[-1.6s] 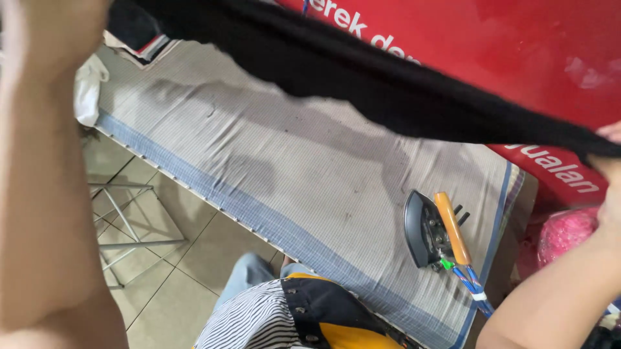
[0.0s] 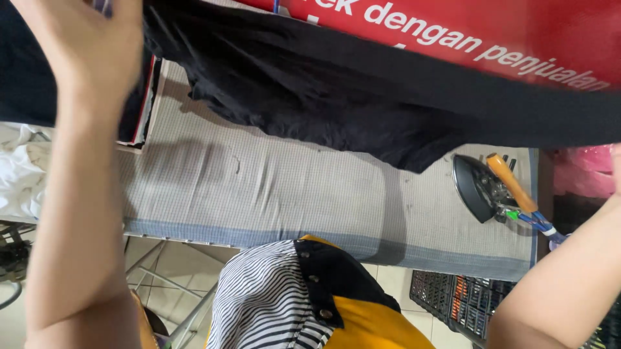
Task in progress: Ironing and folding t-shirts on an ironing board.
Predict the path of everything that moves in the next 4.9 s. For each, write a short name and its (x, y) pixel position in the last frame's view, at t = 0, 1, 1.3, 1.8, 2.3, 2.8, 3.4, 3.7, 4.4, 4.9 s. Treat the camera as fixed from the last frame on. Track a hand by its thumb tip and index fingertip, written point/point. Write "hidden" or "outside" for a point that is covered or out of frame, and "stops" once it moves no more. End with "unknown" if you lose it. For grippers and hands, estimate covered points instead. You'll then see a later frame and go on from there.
black sleeveless t-shirt: (359, 92) (363, 75) (325, 141) (316, 169) (320, 170) (323, 179) (327, 173) (347, 151) (344, 70) (328, 141)
left hand: (105, 3)/(97, 8) (114, 47)/(130, 55) (199, 177)/(199, 175) (192, 233)/(204, 215) (218, 131)/(217, 129) (235, 101)/(232, 95) (233, 112)/(232, 95) (229, 65)/(217, 46) (190, 101)/(189, 88) (209, 201)/(205, 183)

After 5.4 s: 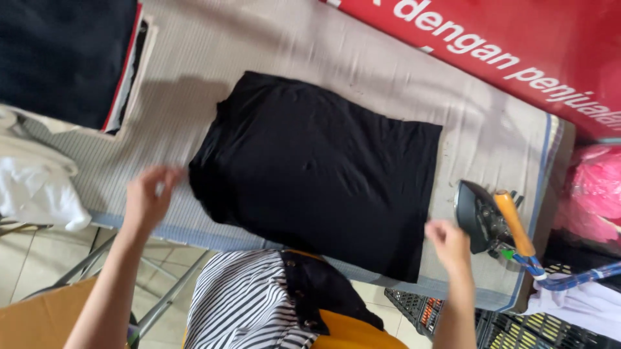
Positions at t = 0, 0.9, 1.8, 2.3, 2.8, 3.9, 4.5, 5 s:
black sleeveless t-shirt: (318, 173) (340, 171) (324, 160) (318, 172) (330, 173) stops
steam iron with wooden handle: (487, 219) (487, 219) (454, 217) (437, 216) (189, 137) (156, 194) (352, 206) (391, 216)
left hand: (184, 176)/(184, 172) (270, 77)/(260, 70) (235, 113)/(224, 79) (204, 196)/(187, 180) (188, 218)/(180, 207) (179, 215)/(151, 204) (246, 183)/(227, 155) (226, 176)/(210, 149)
right hand: (429, 231)/(431, 226) (462, 147)/(472, 151) unknown

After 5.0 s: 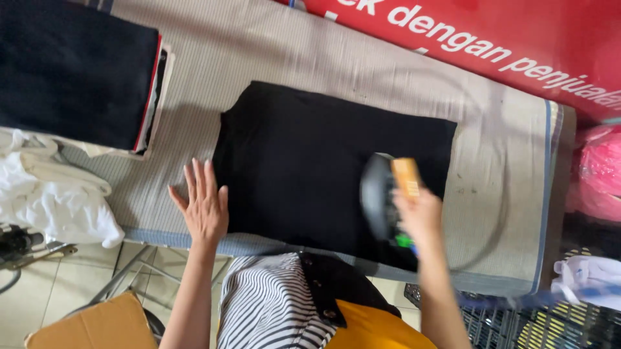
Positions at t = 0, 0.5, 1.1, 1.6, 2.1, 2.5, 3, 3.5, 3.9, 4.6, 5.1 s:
black sleeveless t-shirt: (330, 170) (330, 170) (330, 170) (330, 170) (330, 170) (323, 188) (343, 175) (412, 32) (345, 114) (334, 170) (337, 173)
steam iron with wooden handle: (388, 199) (330, 125) (413, 159) (422, 172) (498, 202) stops
left hand: (224, 187)/(204, 163) (163, 203)/(139, 180) (179, 191)/(164, 169) (171, 176)/(162, 160) (226, 106)/(216, 101) (245, 103)/(237, 95) (239, 62)/(238, 47) outside (209, 156)/(211, 150) (201, 191)/(203, 185) (263, 74)/(253, 72)
right hand: (396, 192)/(404, 195) (333, 114)/(339, 108) (417, 160)/(432, 155) (433, 171)/(440, 175) (455, 161)/(468, 157) (435, 138)/(444, 138) (529, 149)/(533, 141) (605, 183)/(614, 178) (468, 219)/(472, 209) (447, 245)/(445, 237) (443, 128)/(453, 128)

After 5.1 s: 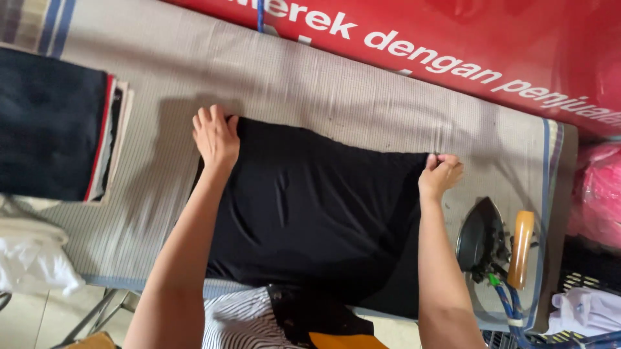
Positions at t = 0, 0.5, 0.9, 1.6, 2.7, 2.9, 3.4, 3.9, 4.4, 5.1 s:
black sleeveless t-shirt: (320, 213) (322, 194) (316, 202) (316, 202) (316, 202) (316, 202) (316, 202) (316, 202) (320, 192) (320, 173)
steam iron with wooden handle: (493, 242) (493, 242) (493, 242) (389, 196) (409, 174) (287, 174) (211, 246) (407, 245) (502, 251) (502, 251)
left hand: (233, 116)/(222, 115) (218, 92)/(209, 94) (237, 133)/(220, 108) (190, 242)/(158, 221) (192, 250)/(161, 228) (191, 253)/(158, 232) (160, 270)/(141, 242) (153, 253)/(130, 227) (197, 267)/(206, 254) (195, 224)/(196, 216)
right hand: (435, 155)/(446, 156) (463, 136)/(466, 137) (509, 215)/(554, 207) (401, 195)/(426, 156) (418, 162)/(428, 175) (299, 158)/(306, 150) (214, 240)/(219, 209) (417, 237)/(421, 247) (427, 275)/(442, 272) (437, 233)/(439, 227)

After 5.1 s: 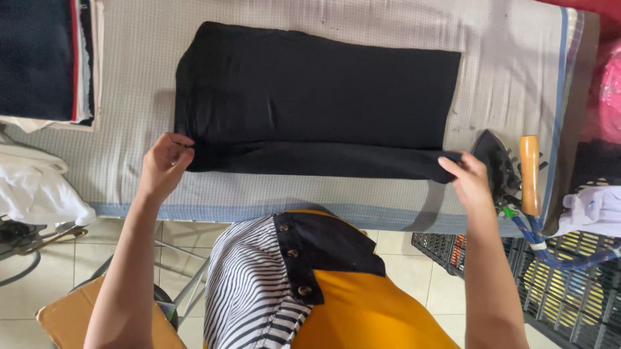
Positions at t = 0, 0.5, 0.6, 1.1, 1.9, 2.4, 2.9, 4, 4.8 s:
black sleeveless t-shirt: (315, 105) (315, 107) (316, 106) (324, 97) (324, 115) (325, 112) (323, 119) (235, 122) (235, 119)
left hand: (191, 156)/(191, 148) (198, 144)/(186, 131) (209, 141)/(193, 126) (293, 152)/(298, 121) (219, 37)/(212, 24) (205, 80)/(214, 71) (221, 83)/(203, 56) (176, 108)/(191, 105) (184, 74)/(175, 64)
right hand: (440, 165)/(442, 159) (444, 148)/(452, 149) (441, 151)/(451, 151) (445, 152)/(458, 148) (453, 69)/(451, 58) (459, 127)/(460, 121) (436, 127)/(455, 112) (197, 109)/(213, 73) (322, 84)/(326, 80)

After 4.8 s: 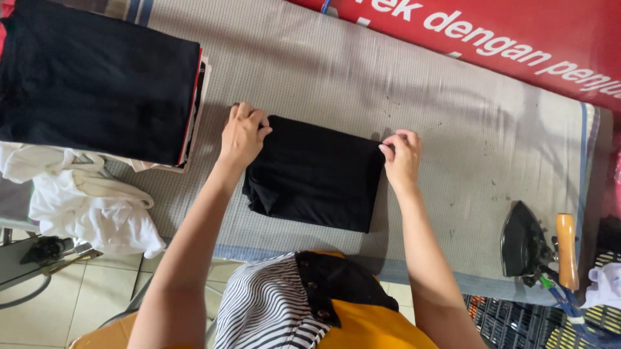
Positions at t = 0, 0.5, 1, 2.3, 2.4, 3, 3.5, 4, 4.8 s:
black sleeveless t-shirt: (314, 174) (308, 171) (317, 167) (326, 155) (324, 157) (343, 152) (345, 152) (345, 150) (345, 133)
left hand: (268, 128)/(263, 120) (293, 85)/(282, 78) (272, 107)/(266, 102) (284, 121)/(284, 109) (283, 121)/(280, 110) (279, 118)/(275, 102) (280, 197)/(282, 189) (302, 97)/(302, 90) (290, 91)/(290, 89)
right hand: (382, 146)/(386, 143) (343, 177)/(332, 167) unknown

